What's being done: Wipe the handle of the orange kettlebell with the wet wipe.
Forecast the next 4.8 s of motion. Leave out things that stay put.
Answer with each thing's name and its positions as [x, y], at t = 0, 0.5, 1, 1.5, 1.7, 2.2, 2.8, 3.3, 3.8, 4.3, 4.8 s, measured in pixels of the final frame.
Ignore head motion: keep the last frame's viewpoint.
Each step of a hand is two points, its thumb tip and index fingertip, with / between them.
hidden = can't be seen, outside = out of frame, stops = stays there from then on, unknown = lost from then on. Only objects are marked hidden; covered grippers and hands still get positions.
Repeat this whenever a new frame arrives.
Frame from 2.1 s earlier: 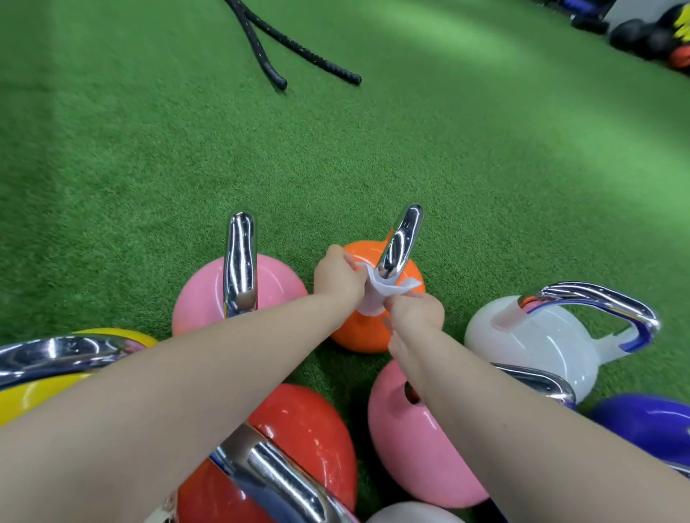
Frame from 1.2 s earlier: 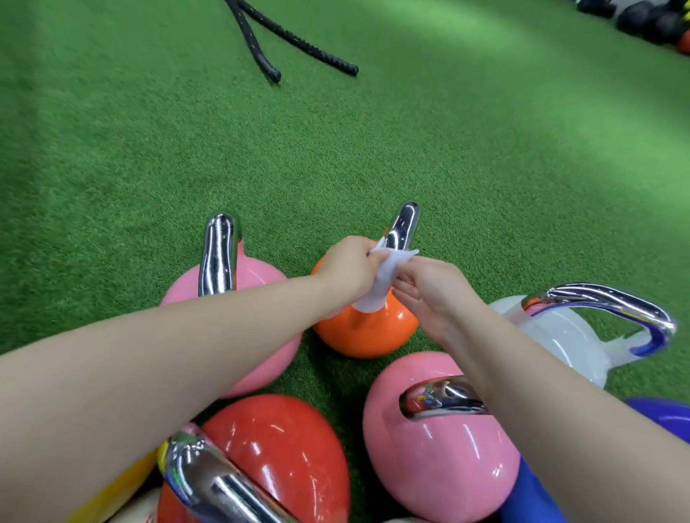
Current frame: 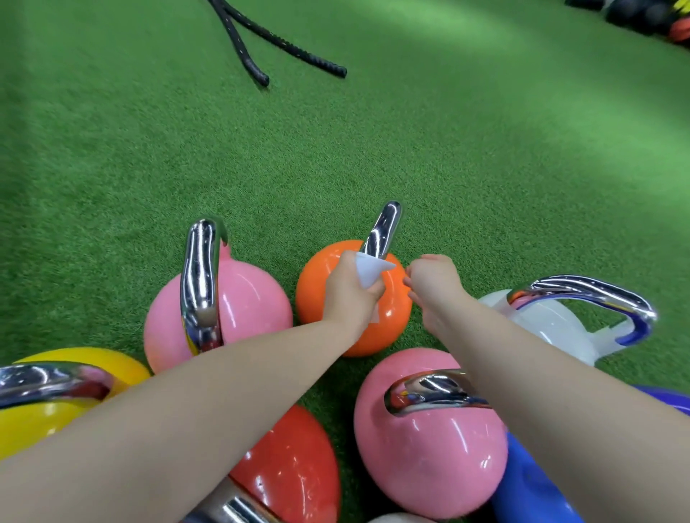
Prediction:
white wet wipe: [372, 270] [373, 275] [363, 251] [350, 217] [349, 214] [392, 267] [371, 223] [393, 285] [385, 271] [377, 255] [385, 268]
orange kettlebell: [355, 293] [355, 291] [353, 288] [348, 276] [350, 276] [357, 289] [353, 289] [343, 292] stops
left hand: [380, 278]/[379, 262] [387, 271]/[378, 263] [375, 257]/[369, 245] [337, 220]/[343, 212] [334, 212]/[342, 211] [398, 261]/[399, 255] [362, 233]/[361, 233] [381, 271]/[411, 257] [340, 246]/[347, 225] [335, 271]/[340, 250] [367, 304]/[380, 292]
right hand: [408, 270]/[410, 253] [420, 255]/[429, 233] [415, 233]/[388, 191] [397, 235]/[393, 216] [395, 250]/[397, 238] [386, 278]/[402, 274] [383, 292]/[387, 281] [444, 228]/[432, 211] [351, 213]/[368, 203] [349, 235]/[354, 253] [359, 267]/[394, 264]

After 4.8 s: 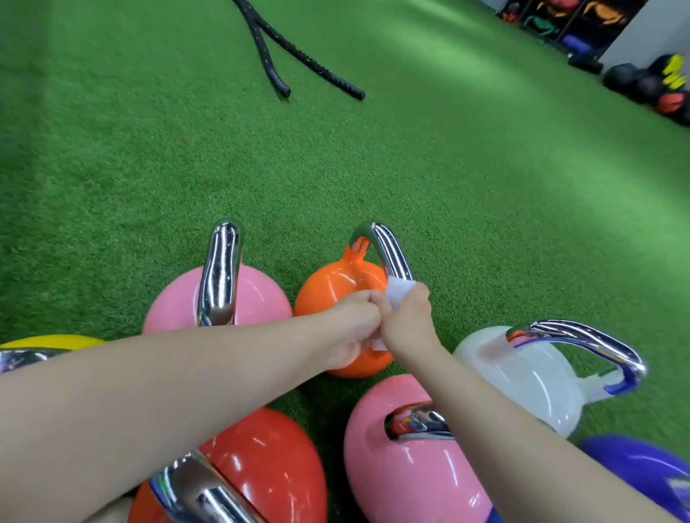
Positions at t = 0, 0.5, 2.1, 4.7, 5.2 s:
white wet wipe: [397, 292] [388, 255] [379, 339] [381, 347] [383, 348]
left hand: [377, 326]/[393, 316] [358, 265]/[368, 259] [341, 331]/[366, 323] [361, 358]/[391, 347] unknown
right hand: [372, 288]/[404, 289] [376, 247]/[393, 254] [371, 346]/[377, 319] unknown

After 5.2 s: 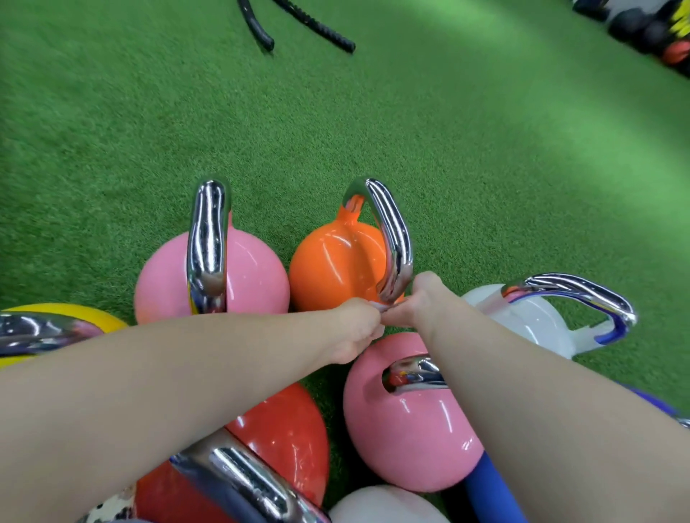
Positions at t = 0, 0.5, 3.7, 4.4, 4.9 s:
white wet wipe: [379, 307] [382, 308] [386, 279] [393, 285] [380, 292]

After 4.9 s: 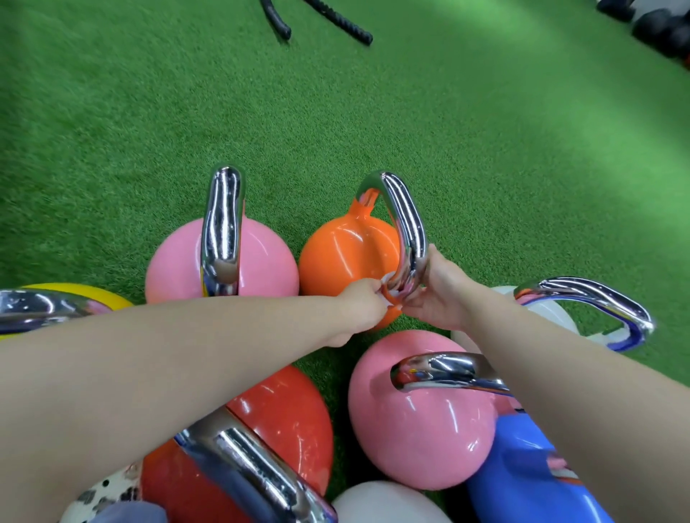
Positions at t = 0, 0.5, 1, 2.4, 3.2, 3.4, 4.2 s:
white wet wipe: [390, 289] [417, 262] [413, 264] [409, 258] [412, 259] [388, 282] [396, 291]
left hand: [390, 305]/[393, 299] [385, 262]/[399, 265] [403, 299]/[413, 295] [368, 272]/[389, 263] [354, 291]/[372, 293] [343, 288]/[351, 279] [372, 314]/[402, 290]
right hand: [429, 243]/[391, 272] [443, 217]/[414, 258] [425, 241]/[420, 254] [401, 253]/[429, 248] [397, 250]/[414, 246] [396, 264]/[404, 263] [409, 278]/[412, 267]

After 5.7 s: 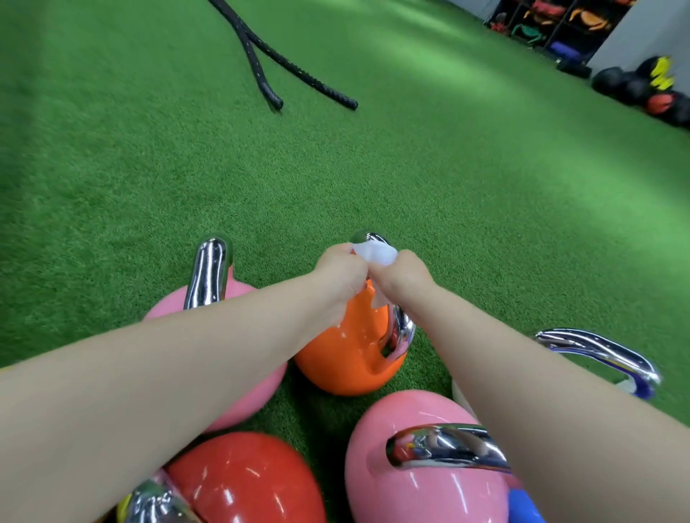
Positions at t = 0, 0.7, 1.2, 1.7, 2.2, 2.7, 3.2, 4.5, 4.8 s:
white wet wipe: [375, 256] [407, 335] [401, 318] [389, 274] [391, 277] [376, 285] [379, 278] [333, 309] [325, 328]
left hand: [357, 264]/[355, 248] [395, 325]/[410, 310] [404, 283]/[415, 292] [377, 250]/[388, 253] [376, 303]/[365, 294] [400, 231]/[405, 295] [372, 254]/[380, 275] [349, 328]/[333, 315] [346, 344]/[335, 329]
right hand: [367, 262]/[378, 274] [386, 346]/[375, 327] [423, 331]/[402, 304] [383, 308]/[397, 305] [419, 294]/[423, 286] [392, 282]/[377, 280] [380, 294]/[360, 282] [397, 304]/[364, 302] [391, 324]/[361, 324]

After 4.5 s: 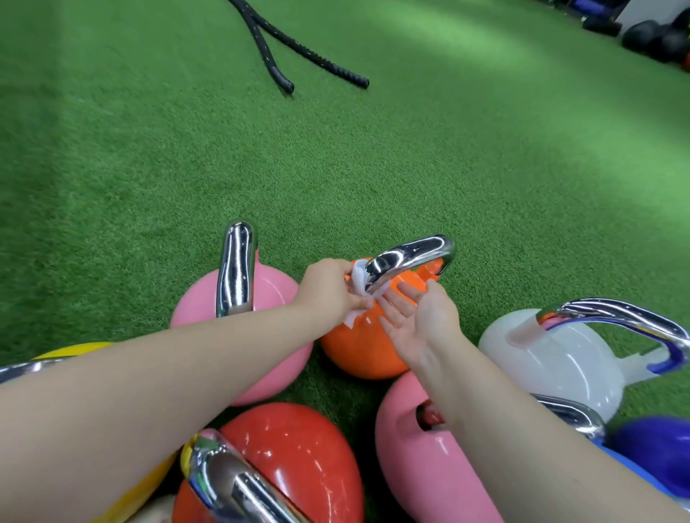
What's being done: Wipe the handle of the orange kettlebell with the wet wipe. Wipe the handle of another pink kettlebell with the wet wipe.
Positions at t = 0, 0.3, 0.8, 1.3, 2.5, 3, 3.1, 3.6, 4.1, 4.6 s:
white wet wipe: [359, 286] [351, 305] [353, 328] [529, 377] [542, 417] [538, 395] [525, 412] [505, 412] [507, 423] [510, 412]
left hand: [375, 304]/[359, 292] [372, 320]/[361, 306] [369, 344]/[363, 326] [543, 430]/[566, 396] [504, 409]/[539, 403] [498, 384]/[527, 375] [488, 386]/[509, 380] [482, 388]/[474, 354] [497, 385]/[494, 366] [484, 387]/[477, 361]
right hand: [421, 279]/[389, 278] [416, 299]/[386, 301] [454, 283]/[426, 291] [594, 338]/[581, 367] [572, 390]/[561, 373] [581, 369]/[571, 346] [576, 374]/[583, 355] [530, 471]/[527, 445] [535, 479]/[550, 485] [612, 465]/[602, 464]

